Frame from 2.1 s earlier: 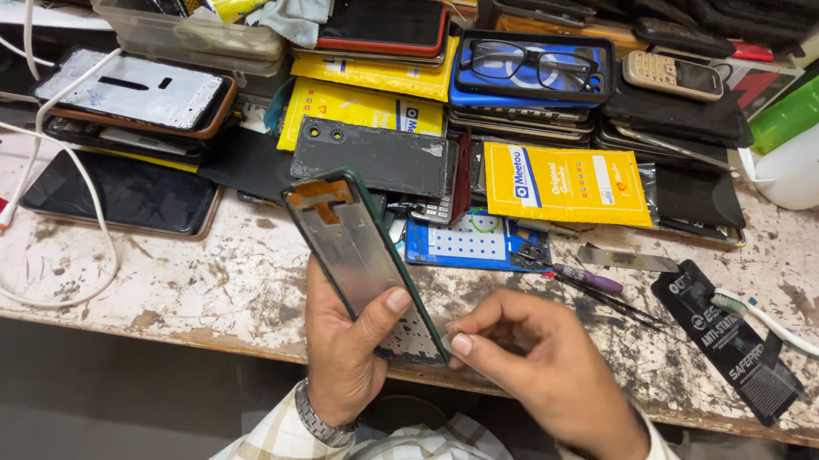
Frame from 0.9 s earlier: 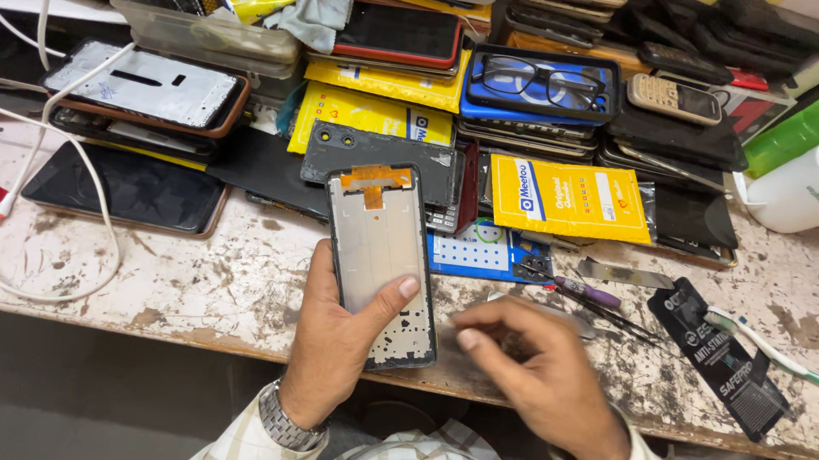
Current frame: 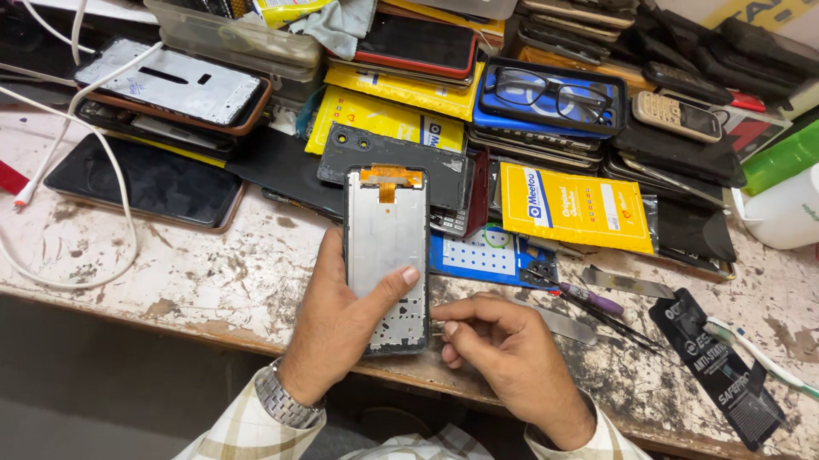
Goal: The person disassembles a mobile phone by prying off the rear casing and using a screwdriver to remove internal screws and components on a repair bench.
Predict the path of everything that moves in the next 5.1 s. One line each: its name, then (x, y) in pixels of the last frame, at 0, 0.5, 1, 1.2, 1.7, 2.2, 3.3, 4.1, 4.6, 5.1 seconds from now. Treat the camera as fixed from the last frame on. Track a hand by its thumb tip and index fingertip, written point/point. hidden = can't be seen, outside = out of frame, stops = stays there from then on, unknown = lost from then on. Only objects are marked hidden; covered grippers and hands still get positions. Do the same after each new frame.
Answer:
phone body with exposed metal plate and battery: (386, 258) (375, 252) (360, 246) (365, 256) (375, 276) (375, 287) (361, 294) (376, 300) (384, 294) (383, 289)
dark green phone back cover: hidden hidden (396, 244) (397, 253) (401, 272) (399, 280) (399, 282) (414, 287) (429, 283) (420, 277)
small SIM tray: (436, 328) (440, 316) (427, 299) (433, 310) (433, 310) (433, 310) (433, 310) hidden hidden hidden
flat metal pry tool with rounded ends: (558, 323) (558, 323) (558, 323) (558, 323) (558, 323) hidden (504, 366) (513, 368) (521, 356) (536, 359)
left hand: (409, 270)/(383, 233) (396, 263)/(371, 229) (378, 265)/(367, 218) (374, 265)/(371, 223) (390, 281)/(386, 246) (381, 278)/(381, 262) (387, 296)/(370, 262) (406, 305)/(393, 273) (418, 293)/(405, 260) (385, 269)/(383, 236)
right hand: (452, 330)/(433, 315) (461, 319)/(434, 303) (445, 303)/(451, 291) (444, 327)/(438, 308) (438, 391)/(440, 368) (527, 329)/(538, 313) (473, 354)/(476, 341) (476, 354)/(480, 350) (469, 338)/(474, 335) (487, 331)/(485, 321)

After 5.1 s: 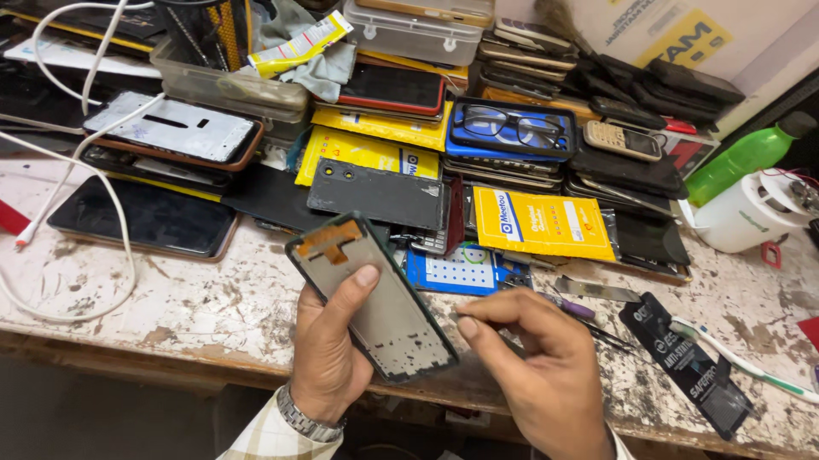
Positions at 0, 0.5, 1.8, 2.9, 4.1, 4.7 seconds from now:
phone body with exposed metal plate and battery: (371, 299) (387, 303) (392, 306) (386, 303) (414, 296) (418, 289)
dark green phone back cover: (404, 286) (420, 287) (419, 289) (391, 263) (419, 283) (429, 272)
flat metal pry tool with rounded ends: (508, 342) (499, 330) (501, 346) (472, 323) hidden (542, 288)
left hand: (372, 280)/(369, 251) (386, 282)/(382, 256) (375, 274)/(363, 248) (394, 285)/(376, 260) (435, 306)/(428, 281) (433, 316)/(438, 262)
right hand: (467, 328)/(465, 320) (451, 315)/(449, 302) (456, 323)/(455, 310) (434, 291)/(444, 282) (501, 310)/(489, 283) (500, 297)/(493, 277)

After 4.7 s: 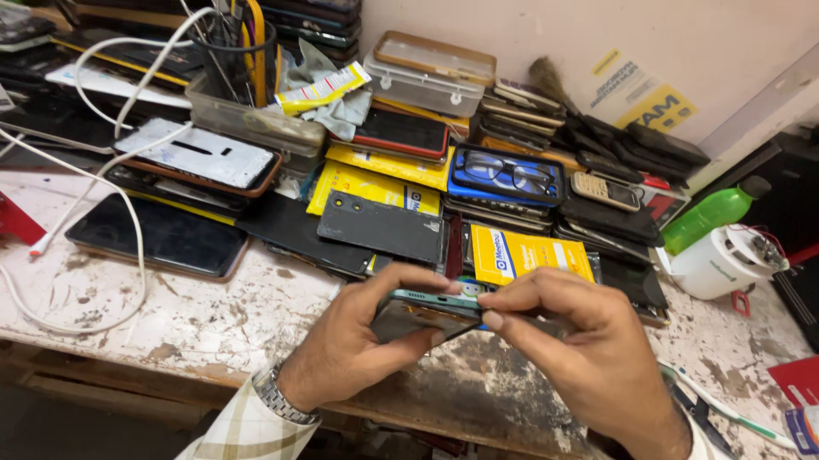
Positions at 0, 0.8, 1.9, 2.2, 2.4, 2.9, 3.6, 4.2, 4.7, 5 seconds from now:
phone body with exposed metal plate and battery: (425, 316) (451, 343) (474, 338) (479, 346) (478, 349) (453, 370) (419, 364) (373, 320) (383, 332) (386, 334)
dark green phone back cover: (435, 300) (451, 335) (472, 327) (480, 336) (480, 340) (459, 361) (425, 348) (396, 309) (414, 319) (417, 319)
flat metal pry tool with rounded ends: (537, 319) (555, 353) (566, 351) (596, 363) (577, 356) hidden hidden hidden (493, 365) (498, 367)
left hand: (438, 342)/(444, 292) (443, 363)/(443, 344) (452, 362)/(452, 339) (444, 356)/(446, 338) (440, 357)/(441, 342) (398, 378)/(401, 365) (371, 365)/(386, 332) (341, 286)/(339, 261) (370, 301)/(360, 272) (380, 309)/(365, 283)
right hand: (498, 328)/(492, 308) (507, 358)/(501, 339) (523, 348)/(520, 327) (554, 365)/(537, 342) (534, 359)/(521, 338) (493, 381)/(489, 365) (492, 374)/(488, 364) (472, 397)/(466, 390) (453, 359)/(459, 352) (455, 361)/(459, 352)

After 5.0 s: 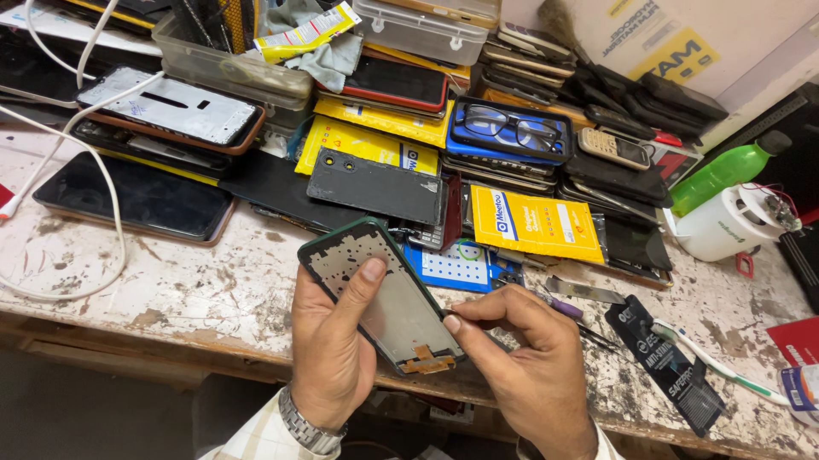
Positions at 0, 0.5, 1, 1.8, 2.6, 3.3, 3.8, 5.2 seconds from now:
phone body with exposed metal plate and battery: (381, 298) (379, 299) (354, 270) (362, 268) (381, 270) (393, 262) (395, 257) (394, 245)
dark green phone back cover: (415, 282) (416, 281) (383, 259) (385, 257) (410, 263) (428, 248) (435, 240) (423, 236)
left hand: (374, 273)/(359, 245) (376, 272)/(370, 248) (330, 231)/(332, 203) (331, 226)/(334, 198) (428, 312)/(355, 203) (441, 307)/(355, 195) (435, 312)/(347, 201) (411, 292)/(386, 188)
right hand: (454, 325)/(458, 316) (445, 321)/(452, 319) (483, 321)/(486, 309) (451, 341)/(435, 300) (468, 297)/(463, 247) (440, 262)/(437, 214) (438, 239)/(439, 149) (444, 235)/(444, 176)

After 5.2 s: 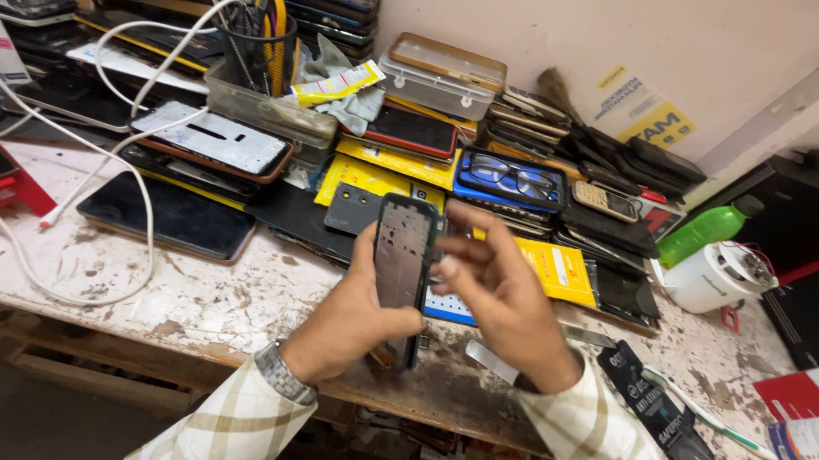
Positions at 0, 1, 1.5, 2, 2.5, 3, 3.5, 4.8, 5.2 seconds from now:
phone body with exposed metal plate and battery: (401, 275) (376, 271) (349, 279) (330, 288) (257, 339) (234, 366) (179, 346) (344, 336) (344, 343)
dark green phone back cover: (427, 268) (403, 270) (403, 268) (400, 273) (447, 273) (337, 338) (337, 338) (418, 335) (414, 338)
left hand: (415, 318)/(397, 223) (391, 297)/(386, 238) (347, 274)/(380, 239) (312, 268)/(361, 263) (251, 331)/(293, 267) (199, 375)/(260, 292) (193, 355)/(209, 277) (305, 318)/(385, 287) (298, 311)/(380, 288)
right hand: (448, 268)/(450, 215) (430, 328)/(415, 285) (458, 300)/(422, 278) (449, 307)/(429, 284) (512, 279)/(494, 259) (415, 319)/(410, 310) (418, 343)/(422, 331) (425, 379)/(438, 323) (424, 383)/(437, 333)

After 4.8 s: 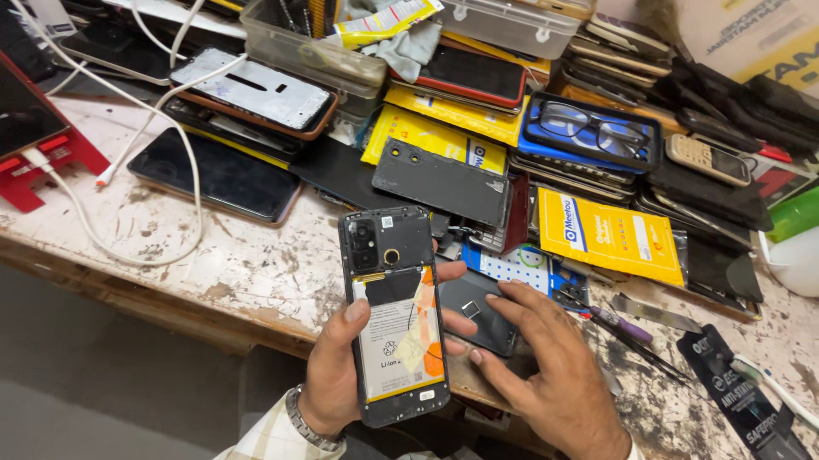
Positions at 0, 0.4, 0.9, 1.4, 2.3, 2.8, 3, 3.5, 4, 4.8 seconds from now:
phone body with exposed metal plate and battery: (394, 314) (395, 320) (401, 313) (399, 314) (410, 336) (412, 336) (415, 330) (369, 286) (375, 301) (390, 301)
dark green phone back cover: (473, 313) (470, 317) (488, 322) stops
left hand: (353, 295)/(439, 260) (345, 285)/(433, 261) (358, 271)/(439, 265) (343, 262)/(448, 260) (367, 273)/(450, 283) (372, 278)/(449, 286) (373, 273)/(453, 279) (325, 245)/(410, 233) (330, 246)/(409, 243) (344, 251)/(423, 247)
right hand: (479, 356)/(495, 299) (477, 360)/(493, 307) (466, 380)/(491, 326) (454, 400)/(485, 344) (490, 366)/(484, 313) (467, 358)/(466, 318) (467, 357)/(472, 316) (471, 408)/(485, 388) (607, 315)/(603, 291) (636, 293)/(634, 275)

